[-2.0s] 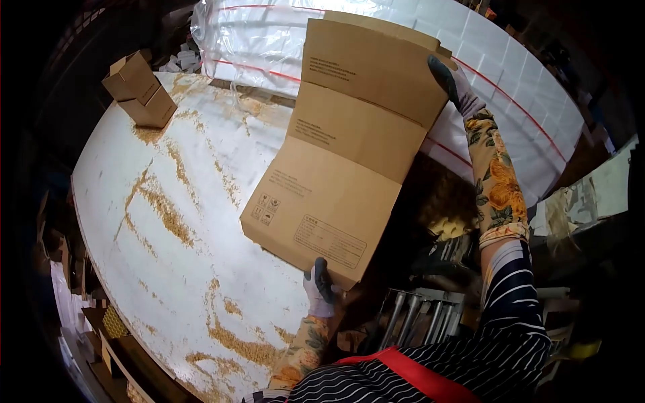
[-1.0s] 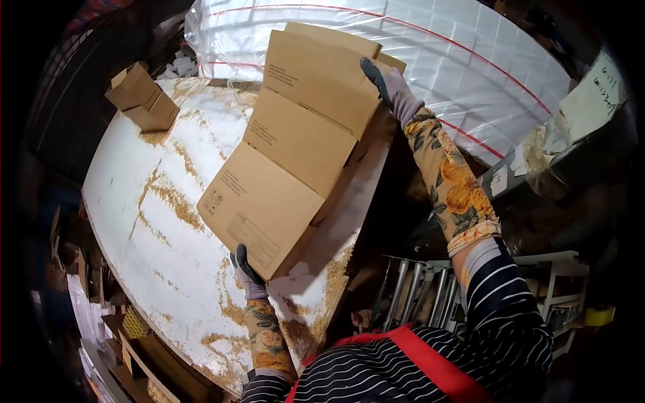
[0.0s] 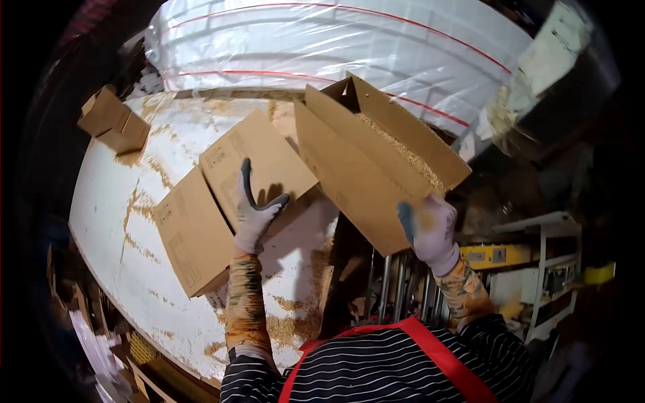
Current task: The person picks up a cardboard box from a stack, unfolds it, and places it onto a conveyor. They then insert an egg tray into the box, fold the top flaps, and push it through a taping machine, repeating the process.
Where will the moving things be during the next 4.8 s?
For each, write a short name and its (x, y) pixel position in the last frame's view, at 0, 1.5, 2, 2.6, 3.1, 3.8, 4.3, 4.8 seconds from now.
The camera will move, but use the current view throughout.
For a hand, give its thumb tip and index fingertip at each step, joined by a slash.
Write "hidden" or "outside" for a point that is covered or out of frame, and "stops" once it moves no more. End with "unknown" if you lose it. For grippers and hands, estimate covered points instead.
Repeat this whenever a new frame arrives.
brown cardboard box: (375, 166) (434, 310) (436, 309) (424, 302) (456, 292) hidden hidden hidden
brown cardboard box: (257, 169) (273, 195) (273, 195) (273, 195) (273, 195) (267, 188) (322, 199) (412, 294)
left hand: (287, 198)/(251, 162) (416, 347)/(421, 315) (413, 343)/(424, 318) (395, 308)/(371, 283) (436, 302)/(420, 281) (260, 257)/(258, 249) (299, 237)/(312, 224) (371, 324)/(366, 315)
right hand: (404, 205)/(408, 203) (463, 341)/(465, 318) (468, 327)/(464, 307) (451, 303)/(464, 277) (451, 314)/(469, 292) (303, 190)/(308, 183) (362, 236)/(360, 222) (453, 325)/(445, 317)

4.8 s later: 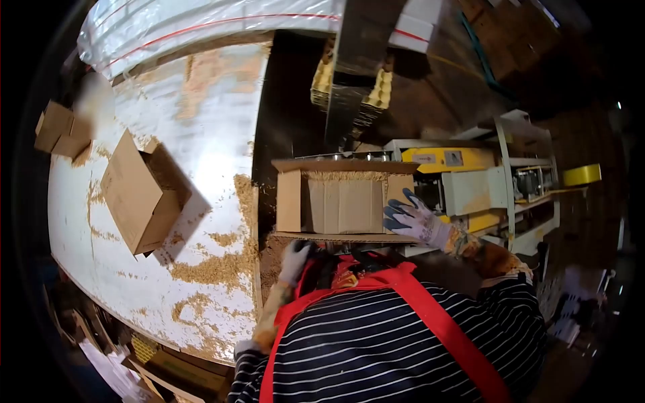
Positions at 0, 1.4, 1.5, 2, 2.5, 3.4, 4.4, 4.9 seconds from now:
brown cardboard box: (343, 200) (391, 200) (398, 194) hidden hidden hidden hidden hidden
brown cardboard box: (141, 196) (141, 196) (141, 196) (141, 196) (136, 187) (368, 204) (382, 196) (411, 193)
left hand: (310, 246)/(304, 237) (355, 200)/(337, 188) (367, 191)/(351, 182) (150, 236)/(133, 236) (128, 228)/(136, 221) (382, 254)/(383, 249) (341, 209)/(316, 186) (355, 184)/(334, 168)
right hand: (405, 234)/(388, 222) (396, 232)/(408, 199) (400, 225)/(414, 195) (187, 212)/(194, 188) (150, 200)/(157, 185) (420, 247)/(407, 228) (389, 190)/(405, 151) (399, 225)/(411, 192)

